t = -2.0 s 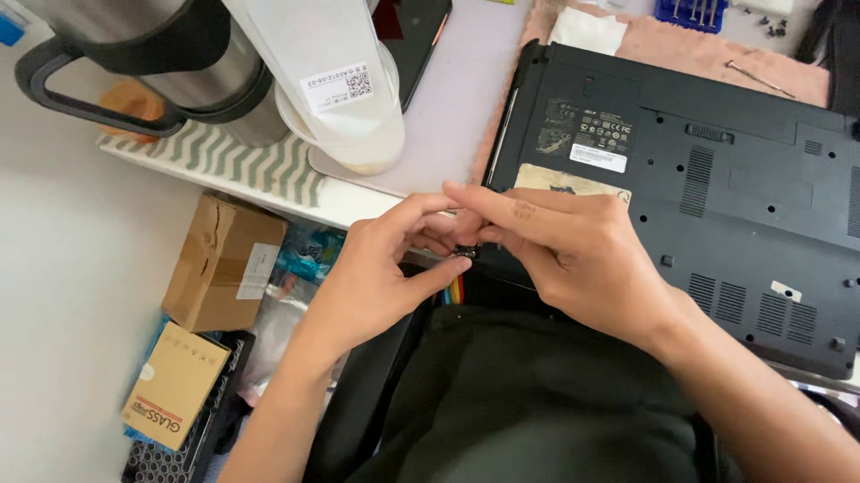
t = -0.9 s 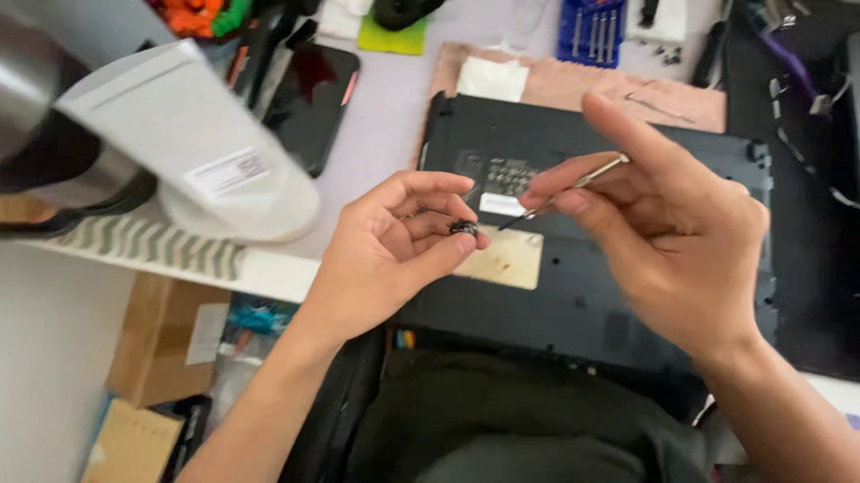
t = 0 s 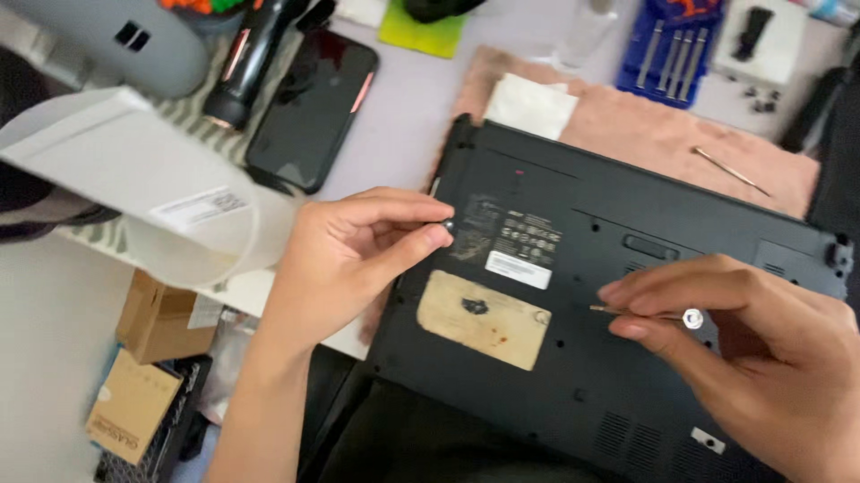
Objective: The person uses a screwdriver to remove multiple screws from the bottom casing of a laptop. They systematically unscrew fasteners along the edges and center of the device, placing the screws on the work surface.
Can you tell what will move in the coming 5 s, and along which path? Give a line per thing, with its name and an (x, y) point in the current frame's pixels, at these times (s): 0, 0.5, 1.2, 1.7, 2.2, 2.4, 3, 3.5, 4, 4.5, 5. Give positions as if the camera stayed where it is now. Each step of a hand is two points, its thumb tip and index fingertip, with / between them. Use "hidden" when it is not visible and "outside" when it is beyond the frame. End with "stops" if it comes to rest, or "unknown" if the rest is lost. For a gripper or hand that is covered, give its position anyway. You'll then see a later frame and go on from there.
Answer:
silver precision screwdriver: (648, 314) (563, 280) hidden hidden hidden hidden hidden hidden hidden hidden (421, 299)
small black and metal part: (446, 224) (427, 219) (424, 209) (430, 211) hidden hidden hidden hidden (370, 303) (378, 299) (390, 303)
left hand: (442, 238)/(451, 214) (419, 231)/(434, 206) (419, 220)/(430, 200) (423, 222)/(436, 205) (423, 225)/(435, 205) (420, 223)/(431, 207) (333, 298)/(386, 294) (343, 295)/(337, 311) (353, 311)/(374, 307) (349, 302)/(383, 302) (376, 307)/(402, 309)
right hand: (612, 326)/(633, 315) (548, 293)/(561, 270) (387, 317)/(430, 321) (476, 302)/(463, 320) (475, 301)/(460, 342) (445, 309)/(412, 343) (476, 301)/(421, 318) (449, 289)/(416, 298) (465, 285)/(437, 300) (473, 280)/(442, 311) (486, 280)/(482, 324)

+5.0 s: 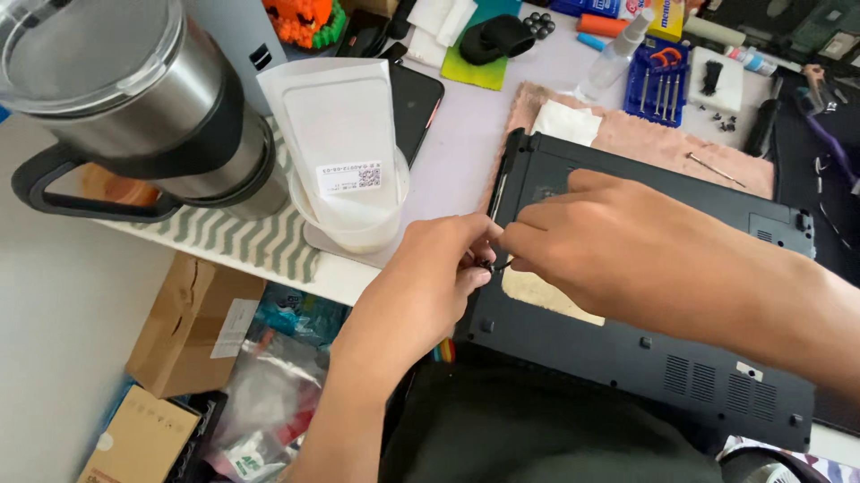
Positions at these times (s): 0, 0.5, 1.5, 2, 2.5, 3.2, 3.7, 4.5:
silver precision screwdriver: (509, 262) (604, 244) (627, 245) hidden hidden hidden hidden hidden
small black and metal part: (484, 266) (556, 248) (595, 192) (585, 214) (598, 198) (576, 185) (585, 195) (610, 191)
left hand: (471, 271)/(495, 270) (577, 258)/(582, 238) (607, 196)/(614, 190) (599, 229)/(607, 208) (597, 209)/(614, 183) (581, 199)/(582, 169) (584, 204)/(598, 185) (609, 201)/(613, 185)
right hand: (567, 237)/(567, 274) (614, 248)/(625, 247) (640, 247)/(689, 256) (705, 263)/(639, 271) (680, 233)/(683, 268) (695, 200)/(717, 234) (725, 222)/(727, 258) (727, 248)/(671, 259)

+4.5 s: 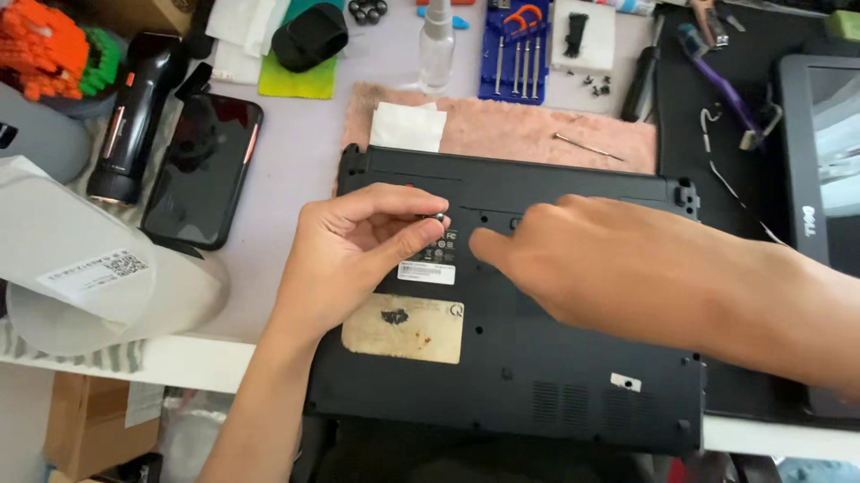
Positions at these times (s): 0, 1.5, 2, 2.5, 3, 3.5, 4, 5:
silver precision screwdriver: hidden hidden hidden (524, 249) (523, 271) (520, 276) (530, 271) (530, 267)
small black and metal part: (438, 219) (480, 271) (484, 273) (489, 275) (491, 278) stops
left hand: (438, 231)/(442, 211) (479, 285)/(489, 268) (501, 287)/(502, 275) (501, 290)/(500, 276) (503, 292)/(502, 280) (505, 295)/(511, 274) (507, 296)/(513, 270) (503, 294)/(508, 276)
right hand: (591, 255)/(537, 274) (598, 262)/(517, 283) (537, 288)/(518, 288) (525, 266)/(508, 239) (516, 262)/(514, 254) (541, 264)/(510, 246) (538, 263)/(520, 236) (527, 258)/(524, 236)

